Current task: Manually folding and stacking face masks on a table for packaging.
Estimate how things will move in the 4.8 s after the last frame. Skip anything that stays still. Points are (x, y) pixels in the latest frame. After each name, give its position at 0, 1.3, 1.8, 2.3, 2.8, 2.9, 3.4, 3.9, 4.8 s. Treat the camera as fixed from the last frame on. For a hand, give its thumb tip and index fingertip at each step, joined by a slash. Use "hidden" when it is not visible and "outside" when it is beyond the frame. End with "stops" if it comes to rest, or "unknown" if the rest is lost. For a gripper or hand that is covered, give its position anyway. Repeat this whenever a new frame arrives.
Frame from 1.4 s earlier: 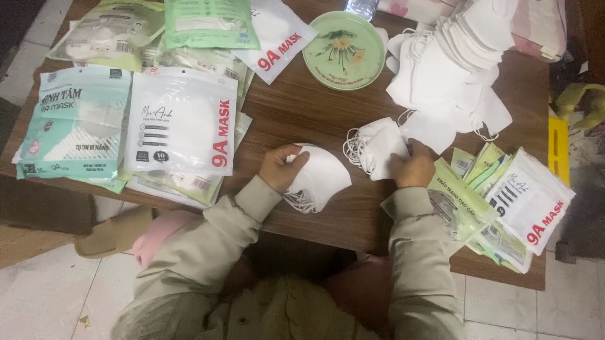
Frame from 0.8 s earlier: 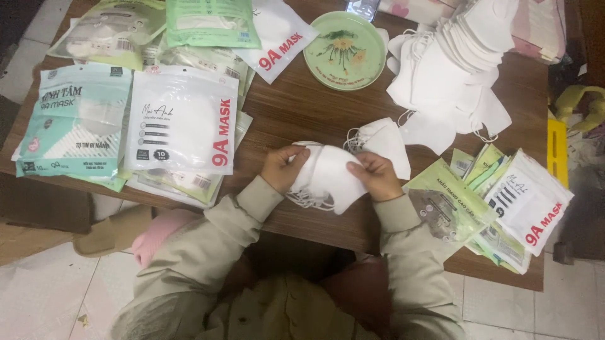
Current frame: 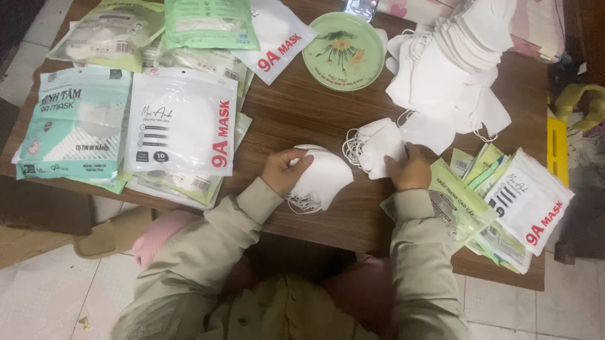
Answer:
white folded face mask: (383, 147) (338, 187) (326, 177) (322, 174) (320, 173) (319, 171) hidden hidden hidden
white folded face mask: hidden (383, 145) (383, 145) (379, 143) (382, 130) (376, 132) (327, 174) (323, 172) hidden
white folded face mask: hidden hidden hidden hidden hidden hidden (382, 146) (378, 144) (364, 153)
right hand: (386, 157)/(408, 145) (345, 173)/(345, 168) (341, 161)/(344, 156) (380, 155)/(402, 142) (390, 141)/(396, 139) (389, 141)/(392, 142) (339, 170)/(342, 169) (381, 154)/(397, 140) (377, 152)/(383, 146)

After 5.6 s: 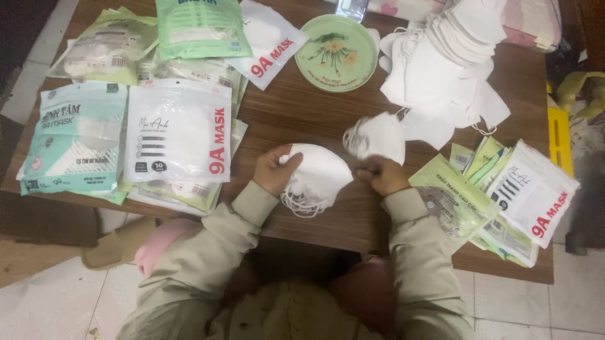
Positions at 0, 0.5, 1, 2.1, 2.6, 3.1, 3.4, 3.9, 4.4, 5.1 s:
stack of white face masks: (317, 176) (313, 174) (324, 178) (315, 192) (324, 187) (312, 169) (303, 181) stops
small pile of white face masks: (378, 138) (389, 124) stops
left hand: (301, 154)/(300, 150) (298, 156)/(289, 137) (308, 154)/(314, 156) (295, 144)/(313, 164) (292, 145)/(304, 138) (297, 140)/(294, 140) (288, 145)/(308, 154) (295, 144)/(313, 155) (296, 141)/(297, 153) (292, 141)/(305, 152)
right hand: (355, 173)/(360, 163) (335, 196)/(335, 148) (328, 190)/(329, 176) (346, 195)/(338, 158) (330, 181)/(331, 157) (309, 171)/(325, 157) (293, 182)/(306, 172) (302, 184)/(310, 176) (315, 179)/(316, 168) (324, 174)/(333, 154)

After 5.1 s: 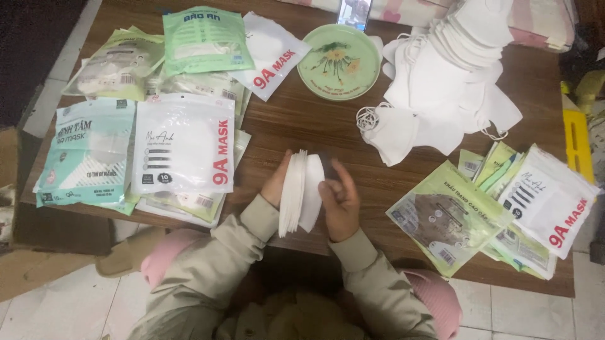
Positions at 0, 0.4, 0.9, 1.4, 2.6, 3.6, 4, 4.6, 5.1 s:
left hand: (292, 152)/(307, 162) (293, 151)/(308, 162) (290, 152)/(305, 165) (290, 151)/(304, 162) (290, 150)/(301, 162) (287, 154)/(295, 163) stops
right hand: (323, 185)/(333, 165) (315, 188)/(313, 181) (313, 193)/(316, 182) (320, 188)/(319, 179) (315, 188)/(324, 162) (316, 188)/(325, 163) (318, 190)/(314, 179) stops

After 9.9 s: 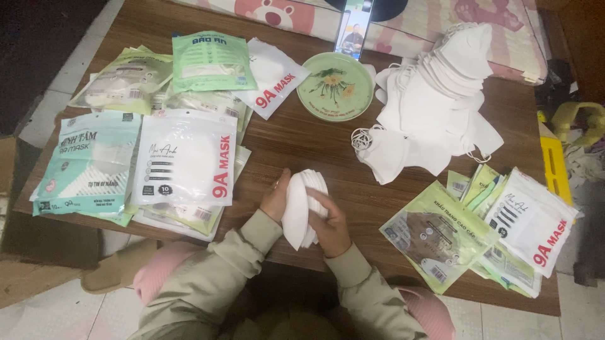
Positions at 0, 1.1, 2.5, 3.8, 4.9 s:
stack of white face masks: (303, 208) (313, 202) (297, 190) (296, 200) (403, 203)
green mask pouch with clear window: (440, 237) (440, 237) (439, 233) (322, 208) (331, 205)
left hand: (289, 171)/(291, 181) (327, 210)/(317, 193) (291, 197)/(294, 192) (306, 216)/(300, 200) (321, 221)/(318, 207)
right hand: (303, 209)/(308, 188) (319, 204)/(338, 178) (371, 231)/(399, 213) (330, 198)/(334, 177) (389, 204)/(411, 188)

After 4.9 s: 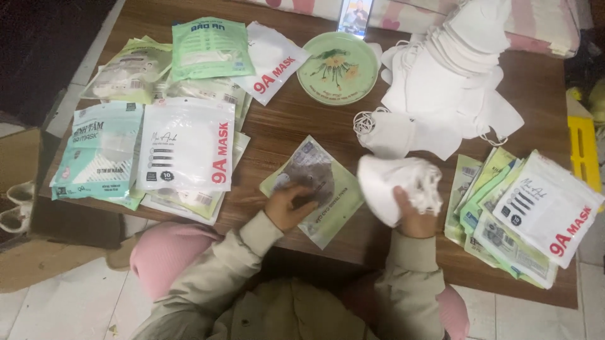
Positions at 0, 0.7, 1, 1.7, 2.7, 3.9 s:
stack of white face masks: (399, 188) (413, 185) stops
green mask pouch with clear window: (313, 189) (316, 183) (311, 181) (315, 183) (308, 182) (298, 179)
left hand: (315, 206)/(313, 192) (335, 222)/(336, 191) (334, 219)/(336, 184) (278, 176)/(266, 153) (331, 210)/(338, 190) (321, 192)/(320, 180)
right hand: (383, 189)/(409, 172) (404, 184)/(431, 173) (403, 183)/(430, 173) (407, 181)/(431, 180) (401, 183)/(429, 177) (401, 185)/(431, 174)

